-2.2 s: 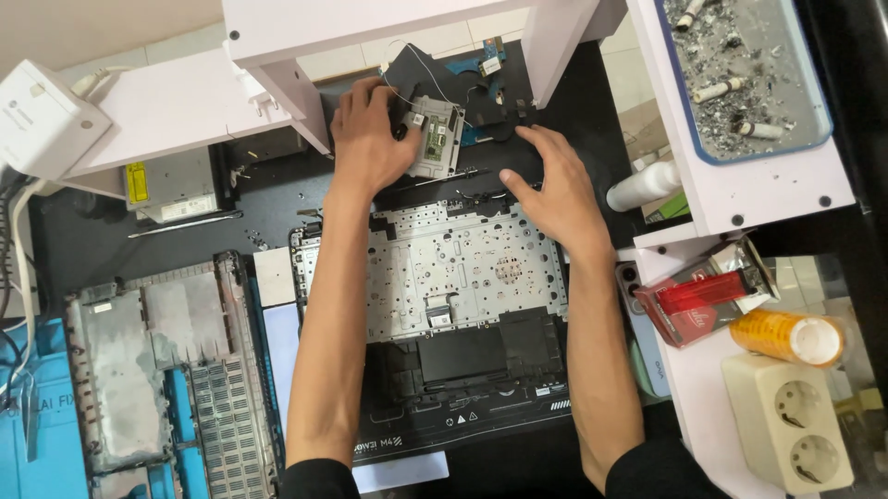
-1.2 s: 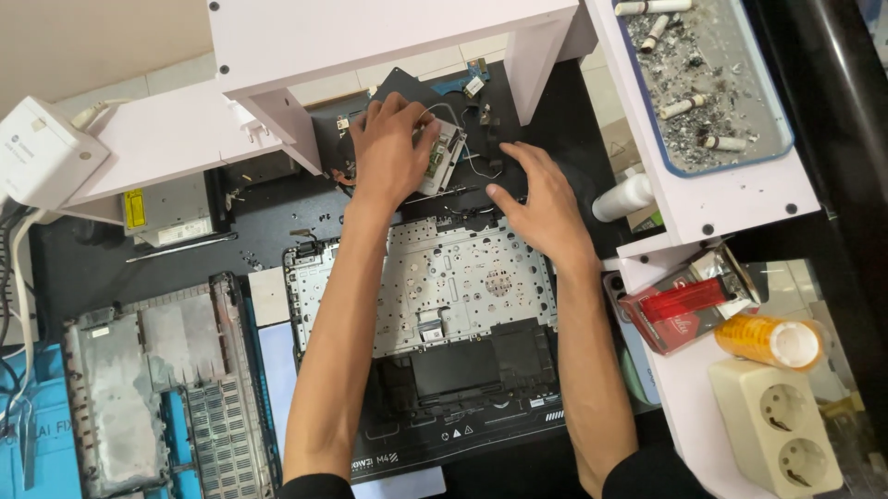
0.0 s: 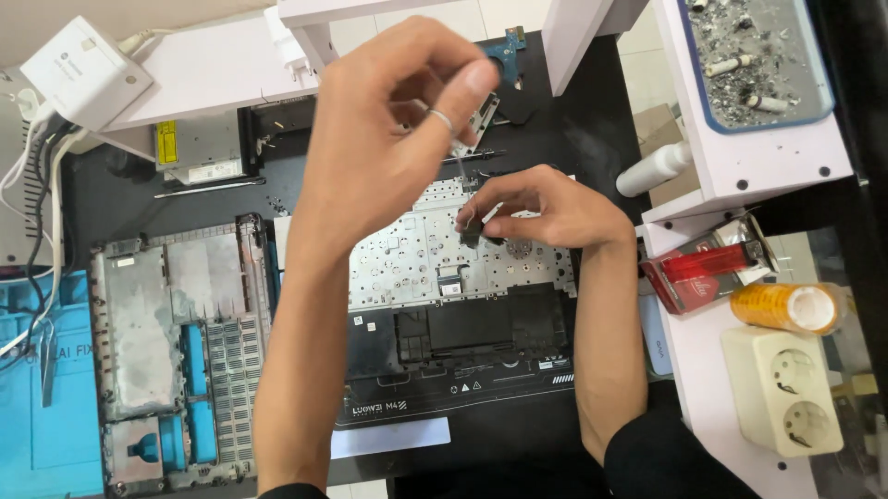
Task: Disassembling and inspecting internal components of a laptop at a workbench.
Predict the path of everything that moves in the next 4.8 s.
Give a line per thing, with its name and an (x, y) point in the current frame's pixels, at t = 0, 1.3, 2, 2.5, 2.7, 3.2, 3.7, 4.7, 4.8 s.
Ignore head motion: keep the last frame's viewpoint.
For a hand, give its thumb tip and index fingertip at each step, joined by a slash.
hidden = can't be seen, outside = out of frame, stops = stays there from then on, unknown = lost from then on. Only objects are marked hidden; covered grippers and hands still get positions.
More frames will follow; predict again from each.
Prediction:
pair of black laptop speakers joined by a white wire: (461, 169) (425, 284) (411, 369) (435, 401) (430, 395) (417, 383) (419, 387) (437, 386) (438, 384)
small silver card module with white label: hidden hidden (515, 340) (523, 322) (522, 321) (520, 322) (521, 321) (532, 324) (530, 326)
left hand: (485, 74)/(481, 81) (402, 316)/(395, 300) (288, 385)/(266, 373) (329, 391)/(322, 379) (328, 397)/(322, 382) (317, 395)/(311, 376) (323, 391)/(318, 375) (332, 381)/(325, 373) (332, 381)/(324, 373)
right hand: (486, 235)/(464, 220) (465, 289)/(461, 296) (543, 331)/(550, 337) (535, 327)/(537, 313) (530, 329)/(526, 305) (531, 331)/(528, 308) (531, 329)/(527, 307) (545, 339)/(542, 314) (547, 334)/(546, 319)

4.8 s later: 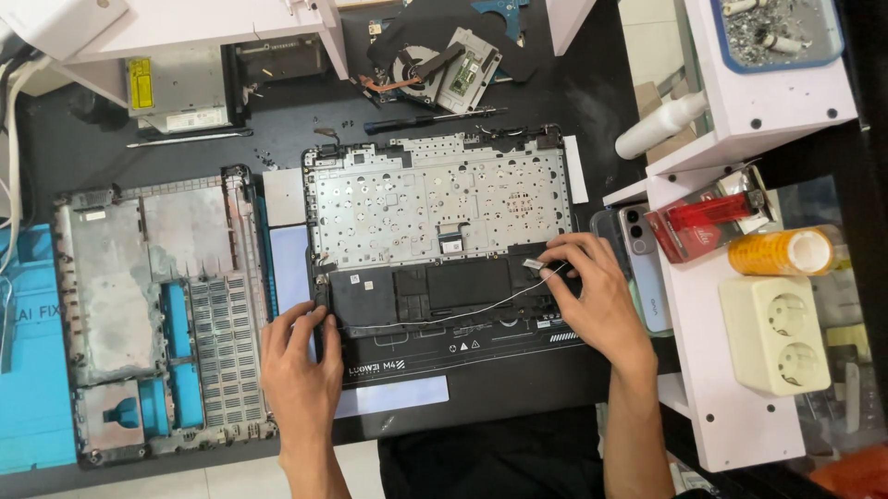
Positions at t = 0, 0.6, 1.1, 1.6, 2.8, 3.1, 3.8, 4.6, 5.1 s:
pair of black laptop speakers joined by a white wire: (441, 319) (446, 321) (415, 326) (400, 332) (425, 338) (414, 337) (426, 330) (443, 335) (443, 335)
small silver card module with white label: (533, 263) (529, 270) (509, 281) (505, 293) (450, 304) (421, 310) (484, 310) (483, 325) (393, 313)
left hand: (329, 322)/(320, 313) (416, 297)/(410, 283) (502, 285)/(502, 279) (488, 302)/(487, 289) (312, 290)/(306, 280) (316, 303)/(307, 284) (308, 319)/(308, 302) (348, 319)/(341, 303) (377, 315)/(378, 309)
right hand: (548, 273)/(547, 259) (546, 274)/(552, 266) (551, 283)/(540, 265) (502, 300)/(504, 285) (456, 307)/(451, 295) (429, 314)/(422, 297) (492, 315)/(489, 295) (496, 331)/(496, 316) (514, 320)/(510, 307)

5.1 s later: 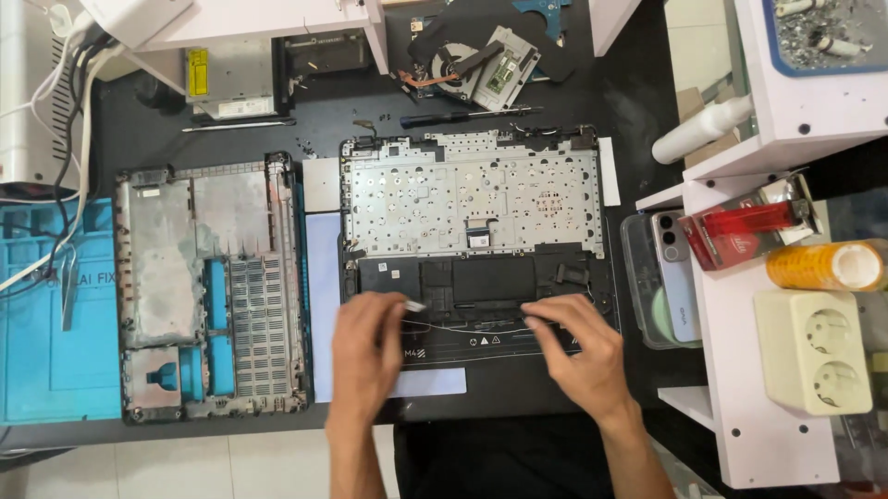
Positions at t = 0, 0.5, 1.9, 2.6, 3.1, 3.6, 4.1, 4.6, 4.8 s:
pair of black laptop speakers joined by a white wire: (472, 330) (453, 338) (428, 327) (434, 327) (438, 321) (433, 315) (434, 316) (436, 334) (440, 337)
small silver card module with white label: (413, 306) (318, 310) hidden (322, 310) stops
left hand: (398, 307)/(399, 301) (306, 303)/(302, 303) (317, 334)/(339, 303) (334, 340)/(350, 302) (341, 357)/(369, 318) (341, 363)/(373, 318) (355, 361)/(392, 310) (352, 367)/(394, 312) (352, 369)/(395, 314)
right hand: (533, 320)/(531, 306) (562, 302)/(553, 269) (412, 332)/(410, 328) (411, 343)/(410, 339) (414, 328)/(414, 323) (411, 316)/(415, 312) (418, 322)/(422, 318) (435, 340)/(437, 334) (439, 343)/(441, 337)

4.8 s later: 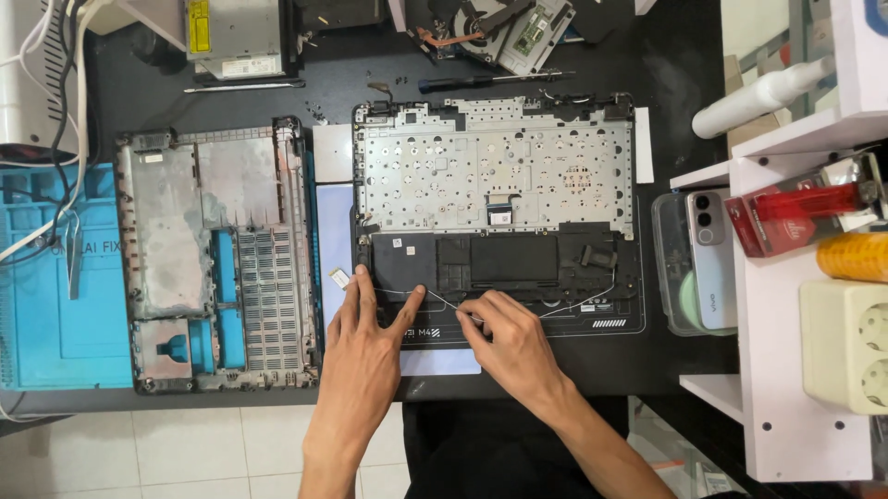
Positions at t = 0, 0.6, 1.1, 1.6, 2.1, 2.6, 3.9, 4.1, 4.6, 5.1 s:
pair of black laptop speakers joined by a white wire: (469, 312) (475, 296) (479, 297) (482, 295) (489, 296) (492, 297) (505, 289) stops
left hand: (371, 339)/(417, 284) (376, 341)/(422, 284) (428, 341)/(442, 295) (448, 333)/(456, 293) (453, 335)/(469, 291) (465, 332)/(479, 292) (497, 338)/(496, 291) (502, 337)/(503, 291) (506, 337)/(508, 290) (522, 335)/(527, 289)
right hand: (462, 317)/(465, 311) (476, 302)/(481, 300) (484, 302)/(489, 298) (489, 299)/(496, 299) (496, 303)/(504, 301) (500, 305)/(507, 303) (530, 298)/(536, 294) (537, 302)/(541, 297) (536, 297)/(545, 294) (553, 303)/(561, 297)

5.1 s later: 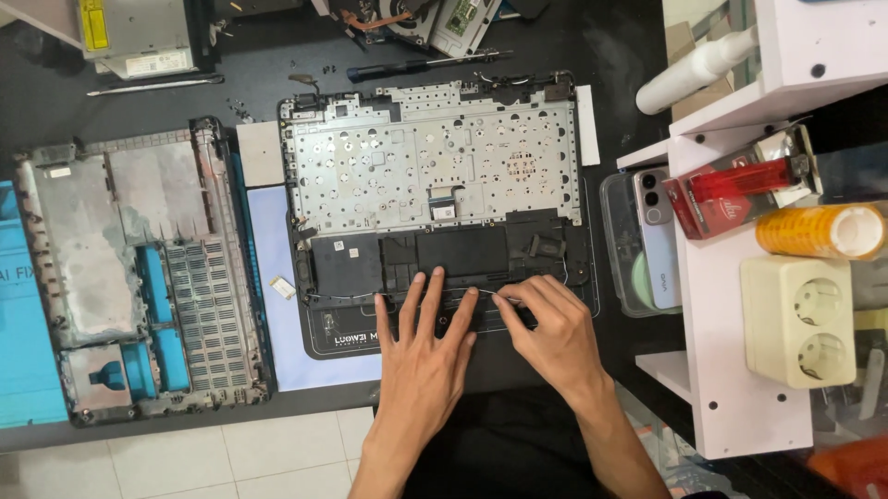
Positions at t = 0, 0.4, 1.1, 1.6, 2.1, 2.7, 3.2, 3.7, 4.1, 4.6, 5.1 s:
left hand: (470, 335)/(472, 288) (478, 336)/(476, 289) (493, 331)/(491, 286) (492, 329)/(490, 286) (498, 332)/(496, 284) (516, 335)/(505, 284) (509, 332)/(503, 284) (499, 325)/(492, 283) stops
right hand: (500, 299)/(508, 293) (511, 293)/(518, 287) (510, 291)/(519, 286) (519, 302)/(509, 283) (519, 291)/(518, 280) (524, 289)/(528, 280) (523, 283)/(528, 272) (518, 285)/(523, 279) stops

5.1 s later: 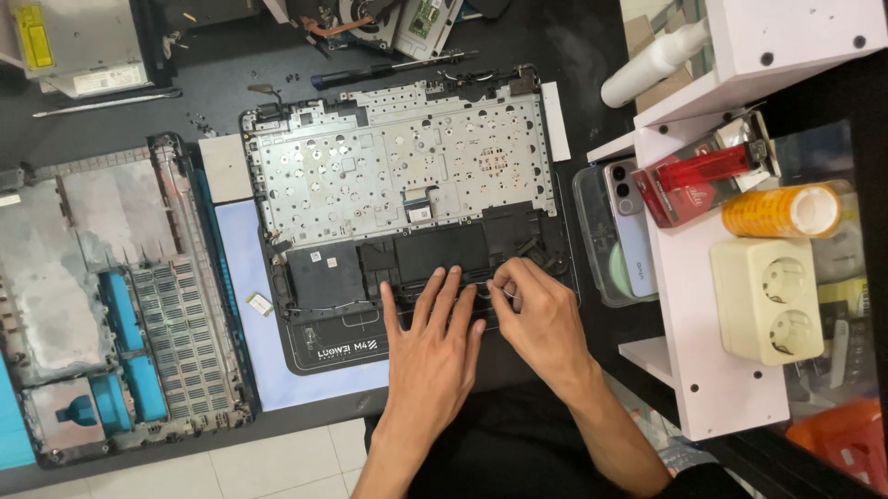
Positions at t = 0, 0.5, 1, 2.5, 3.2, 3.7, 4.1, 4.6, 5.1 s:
left hand: (478, 322)/(469, 285) (480, 320)/(467, 285) (478, 322)/(471, 286) (491, 325)/(492, 284) (491, 324)/(490, 283) (501, 324)/(504, 280) (508, 319)/(513, 275) stops
right hand: (492, 285)/(502, 282) (501, 300)/(492, 281) (512, 306)/(493, 283) (521, 286)/(521, 277) (515, 282)/(524, 282) (526, 285)/(533, 283) (532, 283)/(539, 279) (535, 281)/(542, 277) (536, 278)/(543, 275)

